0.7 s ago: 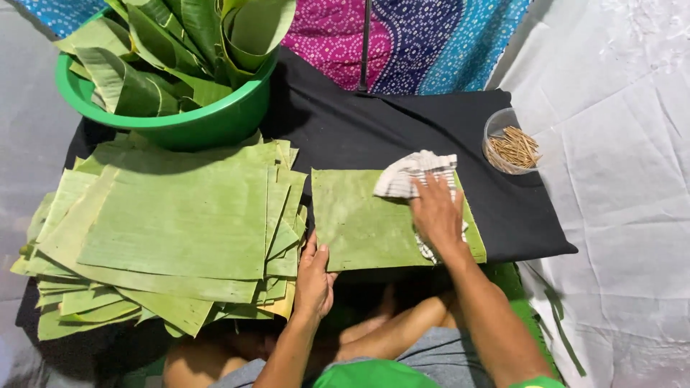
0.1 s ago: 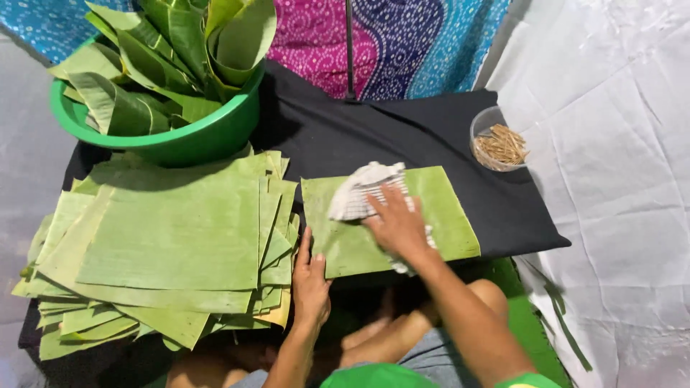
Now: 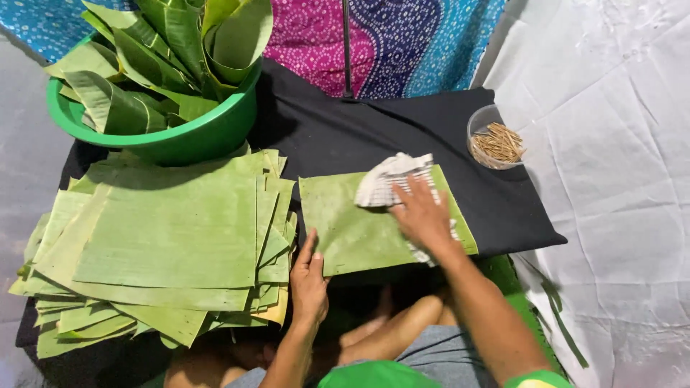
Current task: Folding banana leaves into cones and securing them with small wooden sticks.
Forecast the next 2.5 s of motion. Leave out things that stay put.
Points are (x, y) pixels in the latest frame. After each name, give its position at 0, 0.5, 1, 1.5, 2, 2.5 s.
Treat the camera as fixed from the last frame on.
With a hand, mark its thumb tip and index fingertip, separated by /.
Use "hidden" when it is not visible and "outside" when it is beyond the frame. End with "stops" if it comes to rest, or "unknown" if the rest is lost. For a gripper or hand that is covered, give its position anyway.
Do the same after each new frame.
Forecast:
white checked cloth: (399, 185) (458, 187) (572, 218) (531, 208) (334, 209) (434, 172)
rectangular banana leaf sheet: (383, 222) (398, 227) (417, 232) (393, 226) (394, 207) (380, 213)
left hand: (320, 257)/(316, 231) (327, 293)/(353, 246) (376, 220)/(390, 200) (321, 199)/(325, 197) (315, 184)/(313, 187) (311, 183)/(312, 188)
right hand: (394, 209)/(397, 185) (474, 188)/(468, 175) (598, 233)/(594, 221) (551, 228)/(545, 212) (342, 241)/(327, 210) (437, 188)/(433, 165)

